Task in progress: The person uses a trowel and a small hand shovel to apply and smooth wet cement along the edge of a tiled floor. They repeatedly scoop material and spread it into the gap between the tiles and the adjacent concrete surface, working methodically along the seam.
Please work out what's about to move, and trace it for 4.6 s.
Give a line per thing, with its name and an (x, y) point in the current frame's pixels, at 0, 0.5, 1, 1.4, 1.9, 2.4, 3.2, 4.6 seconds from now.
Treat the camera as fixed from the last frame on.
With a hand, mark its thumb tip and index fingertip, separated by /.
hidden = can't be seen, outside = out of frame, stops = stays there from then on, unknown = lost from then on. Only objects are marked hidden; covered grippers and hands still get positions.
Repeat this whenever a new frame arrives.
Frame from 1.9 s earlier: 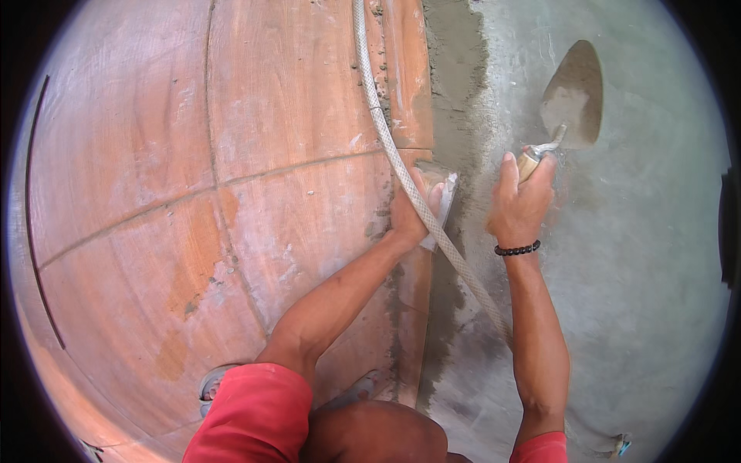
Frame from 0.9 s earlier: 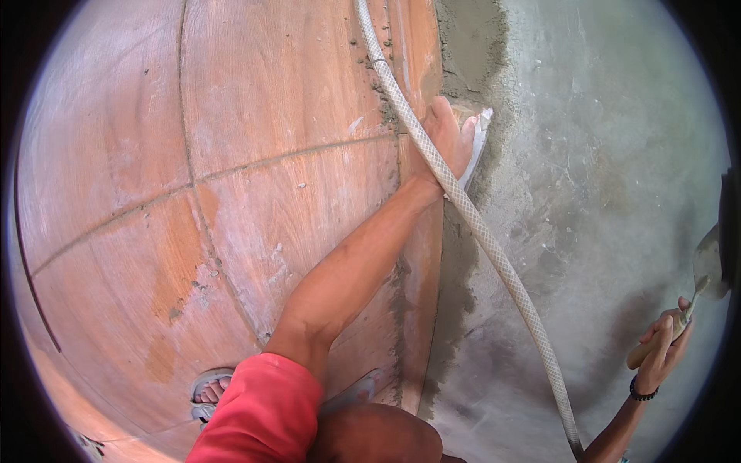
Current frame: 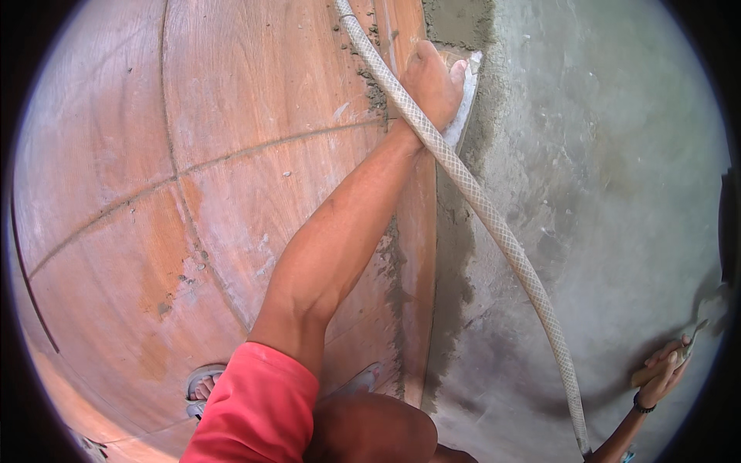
pointed hand trowel with wooden handle: (699, 325) (702, 310) (629, 312) (510, 312) (694, 298) (691, 290) (689, 300) (689, 325)
rectangular finishing trowel with wooden grip: (462, 98) (445, 242) (395, 291) (400, 261) (412, 121) (423, 130) (432, 178) (432, 323)
white braided hose: (438, 146) (438, 146) (438, 146) (438, 146) (510, 140) (516, 147) (517, 148) (544, 168)
left hand: (463, 71)/(432, 63) (445, 232)/(423, 219) (397, 266)/(393, 260) (385, 229)/(390, 220) (387, 84)/(407, 87) (407, 79)/(408, 90) (425, 143)/(418, 147) (431, 305)/(419, 297)
right hand: (675, 355)/(683, 335) (677, 342)/(683, 323) (602, 376)/(606, 358) (516, 378)/(523, 367) (666, 408)/(667, 367) (667, 398)/(668, 359) (661, 409)/(664, 368) (648, 441)/(660, 388)

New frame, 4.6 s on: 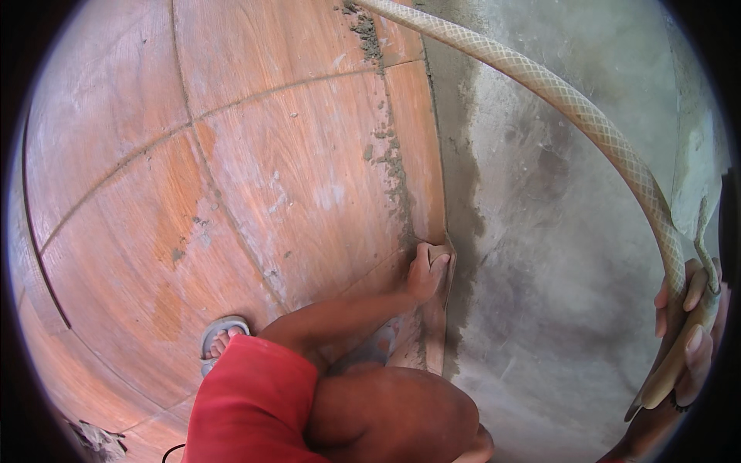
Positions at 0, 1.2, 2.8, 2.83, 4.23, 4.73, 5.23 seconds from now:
pointed hand trowel with wooden handle: (702, 208) (679, 205) (668, 181) (666, 178) (601, 211) (592, 99) (571, 133)
rectangular finishing trowel with wooden grip: (447, 269) (495, 237) (473, 153) (475, 173) (471, 197) (421, 207) (330, 120)
white braided hose: (521, 68) (526, 103) (348, 11) (320, 12) outside outside outside
left hand: (444, 249)/(431, 243) (479, 225)/(458, 214) (465, 138)/(441, 130) (472, 161)/(449, 149) (476, 180)/(457, 164) (420, 188)/(401, 178) (321, 103)/(297, 95)
right hand: (692, 344)/(689, 290) (669, 302)/(662, 279) (670, 292)/(665, 272) (671, 294)/(666, 273) (600, 301)/(595, 286) (590, 172)/(592, 168) (572, 206)/(579, 203)

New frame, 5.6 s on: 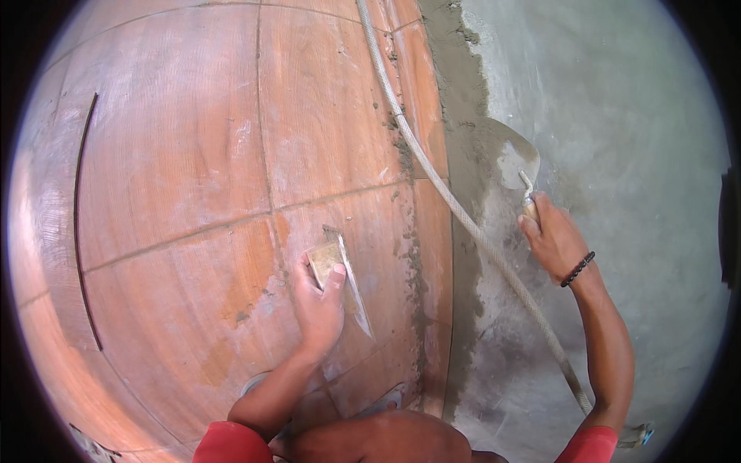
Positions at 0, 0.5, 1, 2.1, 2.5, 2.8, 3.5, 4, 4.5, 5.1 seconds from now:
pointed hand trowel with wooden handle: (520, 170) (582, 183) (489, 213) (618, 87) (502, 245) (504, 293) (489, 326) (486, 310) (491, 312) (479, 307)
rectangular finishing trowel with wooden grip: (342, 273) (312, 268) (188, 292) (433, 112) (431, 146) (458, 184) (451, 175) (454, 184) (479, 166) (463, 166)
white braided hose: (440, 186) (440, 186) (440, 186) (440, 186) (469, 195) (415, 177) (378, 181) (374, 166) (388, 166) (380, 168)
left hand: (339, 265)/(320, 250) (307, 259)/(290, 242) (174, 282)/(160, 252) (425, 86)/(408, 91) (427, 126)/(404, 122) (457, 168)/(434, 157) (449, 158)/(427, 150) (452, 165)/(430, 155) (478, 152)/(455, 138) (461, 148)/(438, 140)
right hand: (525, 218)/(536, 211) (586, 225)/(593, 230) (507, 248)/(514, 241) (607, 106)/(594, 107) (508, 286)/(506, 280) (501, 327)/(491, 324) (487, 360)/(476, 352) (486, 348)/(475, 341) (491, 353)/(485, 330) (482, 348)/(472, 343)

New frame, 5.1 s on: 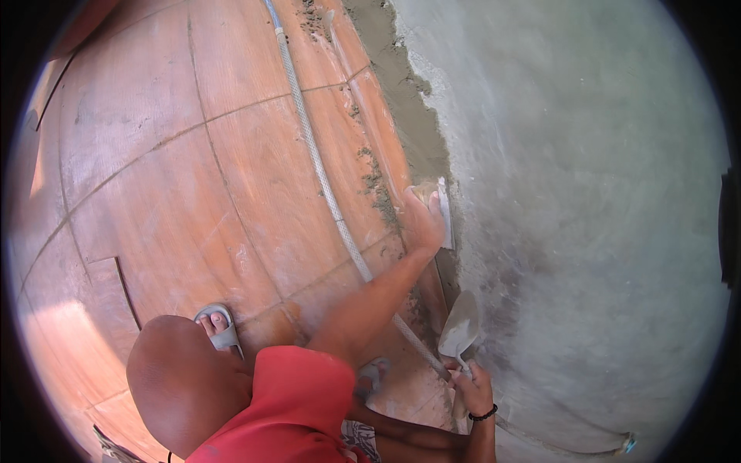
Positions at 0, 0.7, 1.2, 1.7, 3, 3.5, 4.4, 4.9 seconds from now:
pointed hand trowel with wooden handle: (457, 339) (453, 342) (447, 336) (435, 332) (421, 356) (409, 351) (410, 366) (411, 370)
rectangular finishing trowel with wooden grip: (439, 212) (428, 188) (432, 187) (446, 192) (443, 149) (440, 171) (414, 234) (368, 123)
left hand: (435, 195)/(414, 188) (425, 171)/(405, 166) (426, 169)/(405, 166) (438, 173)/(414, 165) (439, 126)/(415, 123) (437, 144)/(415, 136) (414, 218)/(401, 212) (343, 93)/(364, 100)
right hand: (456, 375)/(452, 367) (452, 380)/(449, 369) (449, 373)/(447, 369) (440, 369)/(440, 363) (432, 382)/(437, 385) (425, 379)/(431, 375) (424, 394)/(428, 389) (422, 399)/(425, 391)

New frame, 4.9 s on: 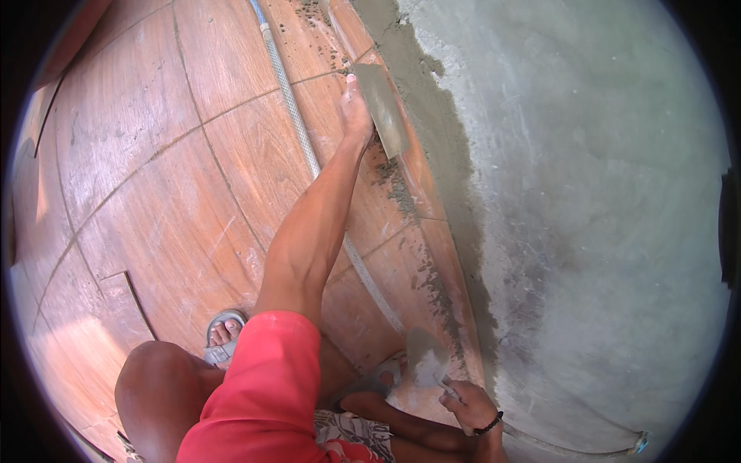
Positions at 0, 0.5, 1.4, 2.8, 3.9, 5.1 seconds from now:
pointed hand trowel with wooden handle: (431, 368) (436, 367) (435, 366) (450, 370) (610, 341) (721, 256)
rectangular finishing trowel with wooden grip: (379, 109) (399, 129) (421, 181) (508, 243) (439, 123) (390, 78)
left hand: (348, 79)/(372, 85) (371, 99)/(390, 106) (401, 153)/(409, 160) (503, 225)/(481, 213) (429, 96)/(414, 106) (359, 46)/(374, 60)
right hand: (441, 399)/(445, 389) (442, 398)/(446, 391) (445, 399)/(448, 393) (456, 402)/(461, 400) (595, 373)/(590, 373) (709, 292)/(702, 293)

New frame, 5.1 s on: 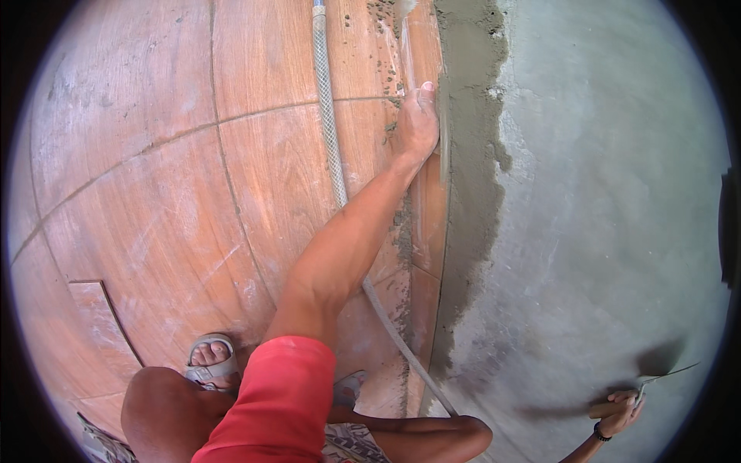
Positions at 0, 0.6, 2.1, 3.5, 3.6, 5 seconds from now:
pointed hand trowel with wooden handle: (652, 379) (650, 375) (654, 370) (648, 354) (645, 354) (645, 376)
rectangular finishing trowel with wooden grip: (441, 130) (430, 185) (497, 155) (417, 191) (419, 181) (473, 172)
left hand: (427, 83)/(430, 99) (422, 158)/(411, 161) (498, 130)/(470, 129) (414, 168)/(394, 164) (416, 158)/(395, 153) (474, 149)/(449, 141)
right hand: (632, 400)/(627, 397) (633, 395)/(626, 395) (634, 389)/(628, 389) (628, 378)/(623, 376) (627, 378)/(621, 376) (627, 396)/(621, 394)

